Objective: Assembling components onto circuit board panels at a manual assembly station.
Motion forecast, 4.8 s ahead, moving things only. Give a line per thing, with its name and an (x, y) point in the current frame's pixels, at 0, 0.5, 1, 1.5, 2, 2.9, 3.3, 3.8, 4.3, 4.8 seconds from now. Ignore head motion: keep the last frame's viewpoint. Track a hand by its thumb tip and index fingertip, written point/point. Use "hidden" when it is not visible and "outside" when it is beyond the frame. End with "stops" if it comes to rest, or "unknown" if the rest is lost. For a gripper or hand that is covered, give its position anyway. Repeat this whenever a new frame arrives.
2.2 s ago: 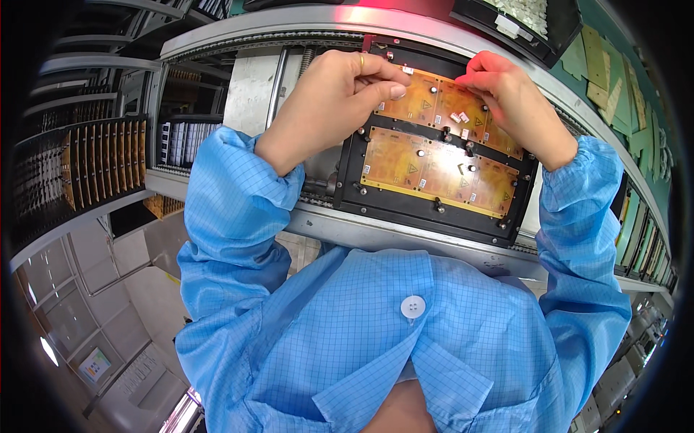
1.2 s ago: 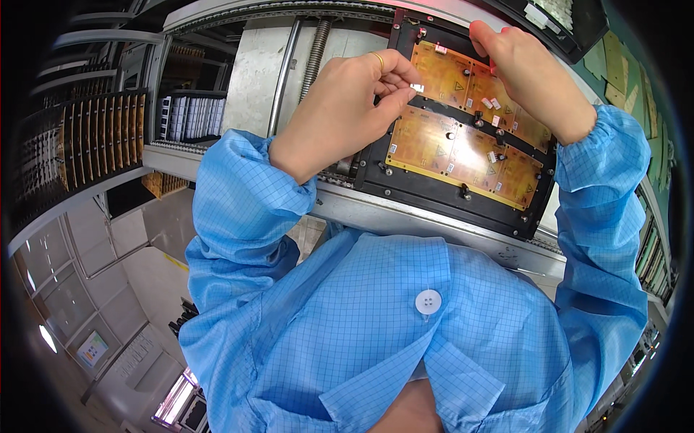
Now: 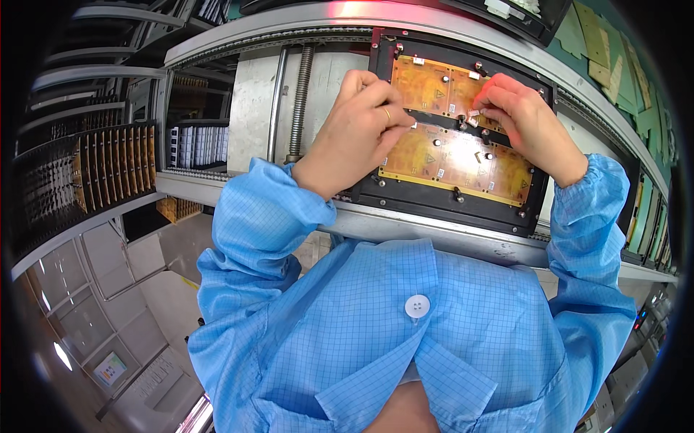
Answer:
small white connector: (475, 113) (532, 146) (523, 149) (515, 147) (507, 145) (508, 145) (520, 152) stops
small white connector: hidden hidden hidden hidden (448, 122) (465, 137) (471, 137) stops
left hand: (400, 132)/(406, 124) (458, 128)/(459, 109) (468, 104)/(467, 96) (451, 114)/(455, 118) (442, 125)/(446, 116) (460, 142)/(465, 133) (462, 141)/(468, 134) (461, 145)/(472, 137) (432, 140)/(459, 124) (323, 130)/(339, 104)
right hand: (493, 111)/(487, 104) (533, 151)/(523, 144) (532, 159)/(523, 152) (528, 157)/(518, 145) (519, 154)/(517, 141) (512, 150)/(515, 134) (525, 139)/(527, 125) (481, 128)/(479, 119) (488, 138)/(479, 127) unknown

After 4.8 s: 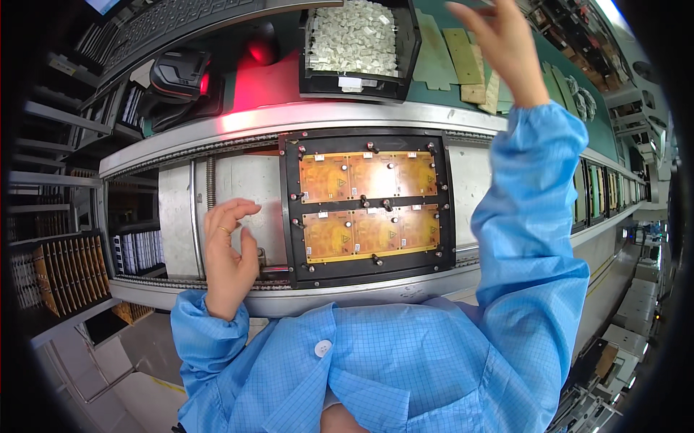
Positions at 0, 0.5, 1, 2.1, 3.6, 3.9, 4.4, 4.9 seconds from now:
black carrier tray loaded with circuit boards: (372, 204) (372, 204) (372, 204) (381, 205) (381, 205) (381, 205) (380, 204) (397, 198)
wide tan weight strip: (501, 63) (485, 60) (492, 70) (358, 196) (358, 196) (358, 196) (362, 193) (379, 188)
narrow tan weight strip: (491, 92) (491, 92) (491, 92) (491, 92) (423, 186) (422, 190) (421, 190) (426, 190)
left hand: (245, 235)/(253, 210) (272, 252)/(282, 229) (278, 255)/(288, 228) (284, 266)/(305, 232) (279, 265)/(304, 234) (279, 262)/(308, 231) (288, 243)/(320, 224) (305, 236)/(331, 218)
right hand: (450, 21)/outside (496, 79)/(504, 60) (493, 89)/(507, 87) (424, 152)/(445, 130) (427, 230)/(430, 210) (458, 229)/(461, 216) (398, 248)/(399, 237) (300, 262)/(303, 263)

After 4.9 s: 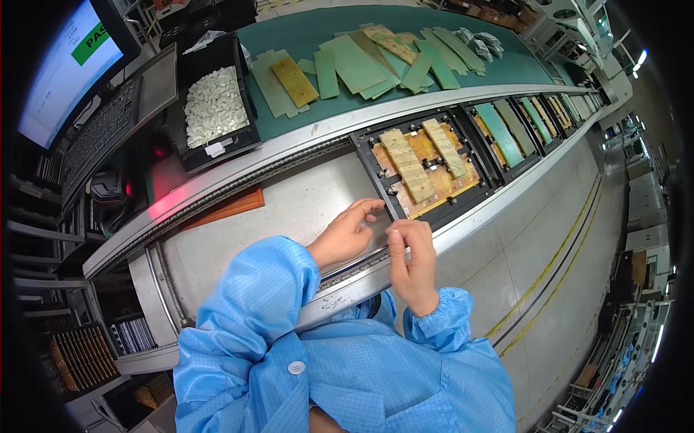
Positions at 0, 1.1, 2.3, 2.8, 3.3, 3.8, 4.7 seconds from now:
narrow tan weight strip: (445, 147) (433, 85) (387, 65) stops
green weight strip: (438, 65) (438, 65) (444, 145) (444, 147) (415, 173) stops
left hand: (367, 230)/(381, 205) (236, 321)/(225, 300) (234, 314)/(227, 298) (233, 311)/(227, 297) (233, 309)/(229, 294) (190, 425)/(170, 428) outside
right hand: (393, 234)/(395, 234) (445, 109)/(455, 103) (453, 178)/(461, 162) (451, 179)/(457, 163) (452, 180)/(436, 164) (284, 297)/(257, 290) (245, 288)/(233, 281)

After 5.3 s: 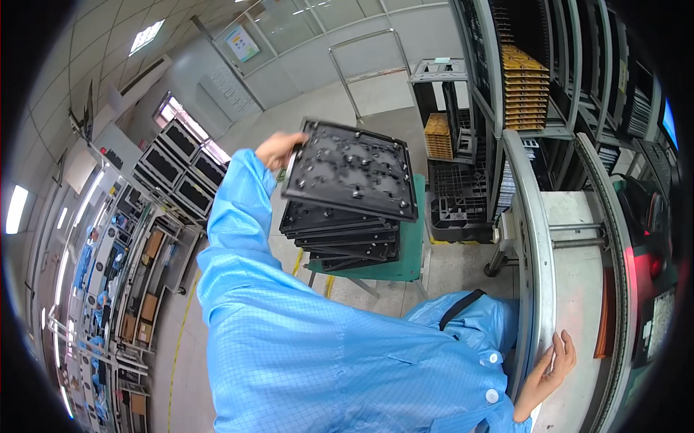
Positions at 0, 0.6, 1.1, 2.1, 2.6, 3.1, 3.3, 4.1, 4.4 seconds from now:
black carrier tray with clamps: (352, 168) (575, 136) (609, 280) (586, 309) (585, 296) (592, 303) stops
orange circuit board strip: hidden hidden hidden hidden hidden (518, 57) (542, 72) (633, 279) (633, 293)
orange circuit board strip: hidden hidden hidden hidden hidden (498, 53) (514, 62) (624, 250) (625, 258)
left hand: (299, 139)/(295, 149) (578, 89)/(579, 72) (585, 218)/(608, 194) (601, 257)/(596, 258) (558, 102)/(555, 74) (512, 76)/(509, 76) (534, 96)/(532, 94) (591, 247)/(609, 206) (586, 228)/(592, 201)
right hand: (553, 347)/(557, 334) (590, 275)/(603, 269) (628, 337)/(638, 337) (586, 369)/(585, 378) (597, 373)/(592, 374) (605, 397)/(599, 387) (621, 380)/(623, 375) (632, 276)/(634, 268) (629, 293)/(636, 283)

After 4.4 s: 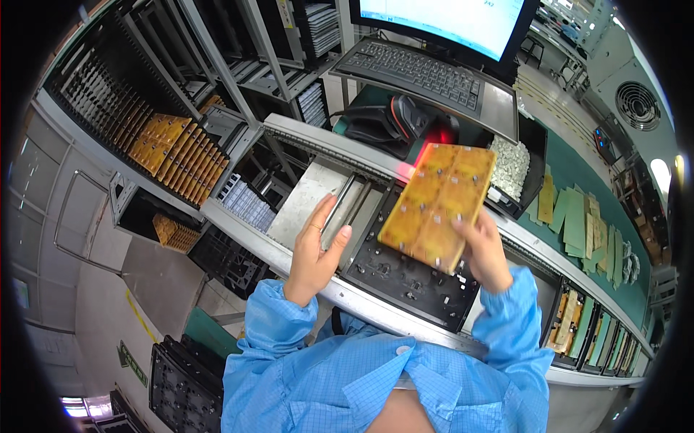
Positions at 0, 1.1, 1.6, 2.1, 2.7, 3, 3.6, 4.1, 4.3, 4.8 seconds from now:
orange circuit board strip: (457, 210) (489, 174) (451, 211) (440, 227) (439, 234) (440, 236) (446, 242) stops
orange circuit board strip: (418, 200) (444, 163) (236, 231) (244, 230) (253, 226) (259, 223) (435, 264) (427, 278) stops
left hand: (352, 234)/(335, 197) (425, 186)/(411, 183) (265, 226)/(222, 214) (268, 222)/(227, 210) (273, 219)/(241, 208) (280, 216)/(249, 205) (329, 223)/(339, 191) (397, 295)/(405, 247) (400, 316)/(410, 261) (392, 277)/(411, 250)
right hand: (453, 225)/(450, 200) (440, 193)/(465, 172) (459, 220)/(463, 200) (450, 229)/(450, 211) (444, 243)/(440, 215) (436, 264)/(435, 237) (472, 272)/(463, 249) (451, 307)/(452, 279) (444, 322)/(445, 295) (454, 317)/(454, 294)

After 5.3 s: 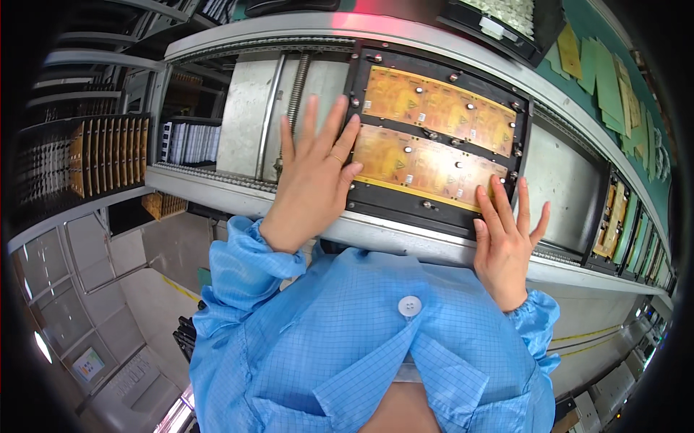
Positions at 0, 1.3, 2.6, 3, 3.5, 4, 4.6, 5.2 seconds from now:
left hand: (351, 166)/(365, 124) (419, 138)/(423, 122) (435, 200)/(427, 187) (433, 202)/(421, 191) (344, 193)/(349, 177) (355, 176)/(372, 169) (371, 138)/(372, 126) (373, 114)/(377, 103)
right hand: (484, 221)/(482, 189) (473, 148)/(482, 139) (512, 209)/(507, 193) (511, 175)/(512, 172) (484, 208)/(458, 178) (480, 206)/(457, 176) (477, 207)/(457, 176) (474, 207)/(458, 177)

